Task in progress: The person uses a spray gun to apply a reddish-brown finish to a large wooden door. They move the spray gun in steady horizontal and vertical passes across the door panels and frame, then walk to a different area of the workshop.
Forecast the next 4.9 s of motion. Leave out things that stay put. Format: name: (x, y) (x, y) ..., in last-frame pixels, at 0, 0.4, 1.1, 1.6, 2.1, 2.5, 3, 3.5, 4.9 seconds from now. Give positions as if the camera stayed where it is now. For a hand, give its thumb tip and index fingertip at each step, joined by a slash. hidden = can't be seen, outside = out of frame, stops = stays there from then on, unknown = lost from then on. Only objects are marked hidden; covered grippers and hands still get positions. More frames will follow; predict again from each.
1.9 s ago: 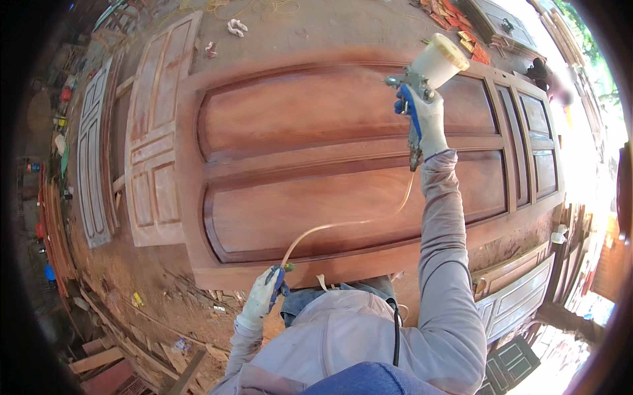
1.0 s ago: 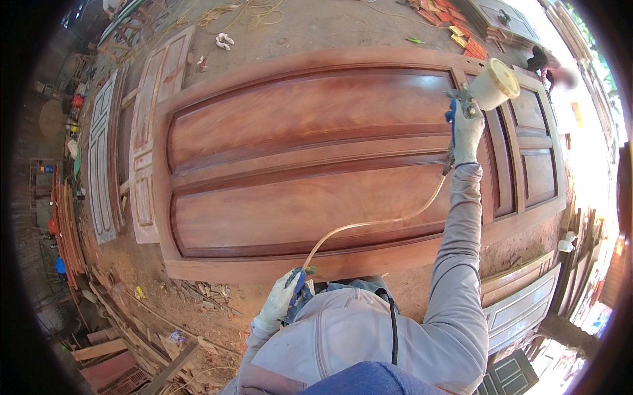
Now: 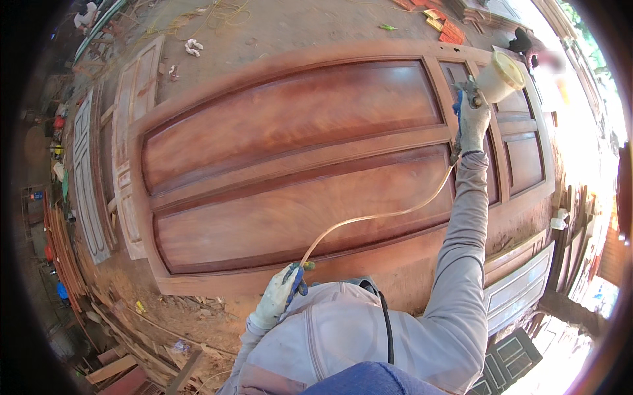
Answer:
spray gun with paint cup: (478, 96) (458, 141) (481, 171) (347, 171) (376, 170) (291, 168) (148, 197) (213, 230) (488, 218)
thin tan air hose: (378, 216) (386, 256) (384, 274) (315, 291) (309, 301) (273, 307) (221, 298) (229, 313) (366, 303)
left hand: (300, 274)/(311, 270) (304, 277)/(315, 274) (303, 286)/(312, 284) (264, 311)/(270, 300) (263, 325)/(266, 313) (250, 332)/(247, 319) (236, 334)/(229, 322) (227, 332)/(222, 320) (307, 321)/(312, 308)
right hand: (460, 91)/(461, 89) (450, 153)/(447, 149) (466, 175)/(467, 168) (330, 189)/(332, 181) (359, 178)/(361, 172) (280, 184)/(283, 176) (147, 213)/(152, 204) (211, 242)/(217, 236) (472, 220)/(473, 213)

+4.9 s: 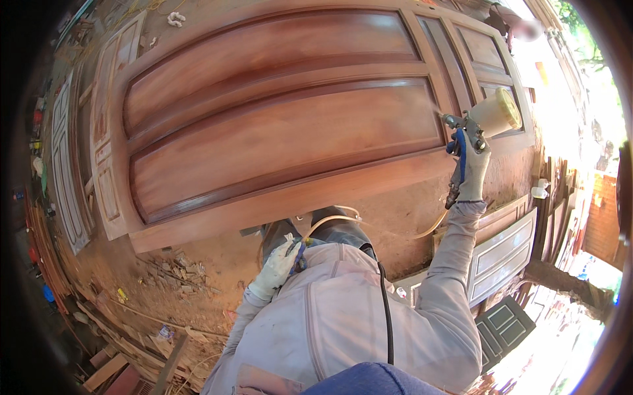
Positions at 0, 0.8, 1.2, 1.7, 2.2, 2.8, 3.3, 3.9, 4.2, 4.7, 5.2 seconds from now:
spray gun with paint cup: (476, 128) (495, 187) (473, 219) (505, 216) (435, 227) (354, 238) (345, 219) (223, 152) (222, 152) (192, 182) (192, 179)
thin tan air hose: (361, 223) (384, 254) (380, 261) (382, 263) (357, 270) (327, 269) (359, 258) (276, 217) (279, 222) (294, 218) (296, 238)
left hand: (295, 258)/(300, 242) (316, 261)/(323, 245) (320, 260)/(326, 247) (320, 264)/(328, 252) (282, 282)/(286, 272) (249, 292)/(250, 281) (290, 282)/(279, 269) (258, 314)/(254, 309) (247, 314)/(248, 310) (233, 330)/(235, 328) (196, 300)/(194, 296)
right hand: (461, 129)/(460, 126) (480, 191)/(483, 180) (458, 231)/(459, 218) (489, 219)/(490, 214) (419, 234)/(420, 225) (342, 246)/(344, 238) (337, 228)/(336, 205) (222, 158)/(221, 143) (222, 158)/(223, 143) (195, 205)/(198, 193) (182, 237)/(181, 211)

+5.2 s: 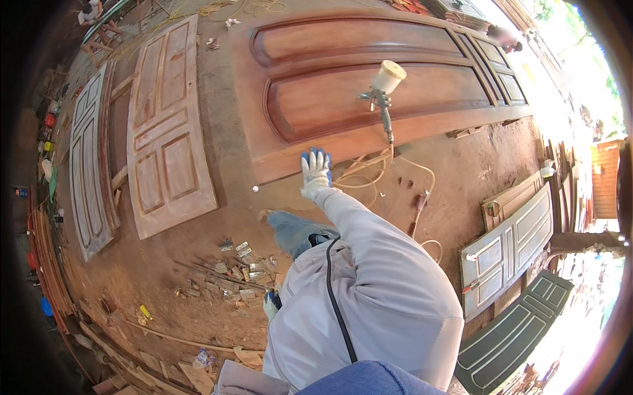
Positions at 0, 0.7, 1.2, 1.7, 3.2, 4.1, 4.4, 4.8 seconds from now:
left hand: (280, 291)/(275, 288) (204, 263)/(207, 262) (211, 276)/(214, 277) (193, 299)/(197, 295) (157, 318)/(156, 316) (103, 310)/(102, 309) (94, 306)/(93, 305) (62, 276)/(63, 275)
right hand: (302, 187)/(310, 155) (322, 197)/(330, 167) (322, 192)/(331, 162) (284, 186)/(311, 162) (108, 258)/(112, 254) (80, 254)/(83, 253) (76, 247)/(78, 246) (80, 249)/(83, 251)

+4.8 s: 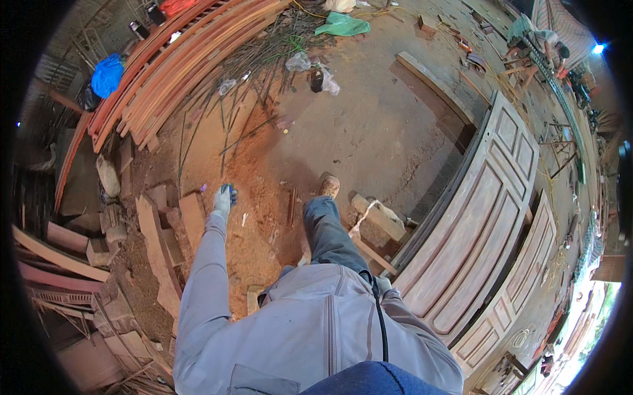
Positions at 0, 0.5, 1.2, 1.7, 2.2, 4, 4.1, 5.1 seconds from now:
yellow plastic jug: outside outside outside outside outside outside outside (355, 17)
left hand: (230, 185)/(234, 185) (270, 175)/(270, 178) (358, 26)/(357, 30) (337, 35)/(336, 40) outside outside outside/(357, 2) (423, 45)/(424, 50)
right hand: (372, 274)/(371, 279) (399, 145)/(398, 150) (422, 103)/(423, 107) (396, 10)/(396, 14) outside outside outside (356, 18)/(350, 17)

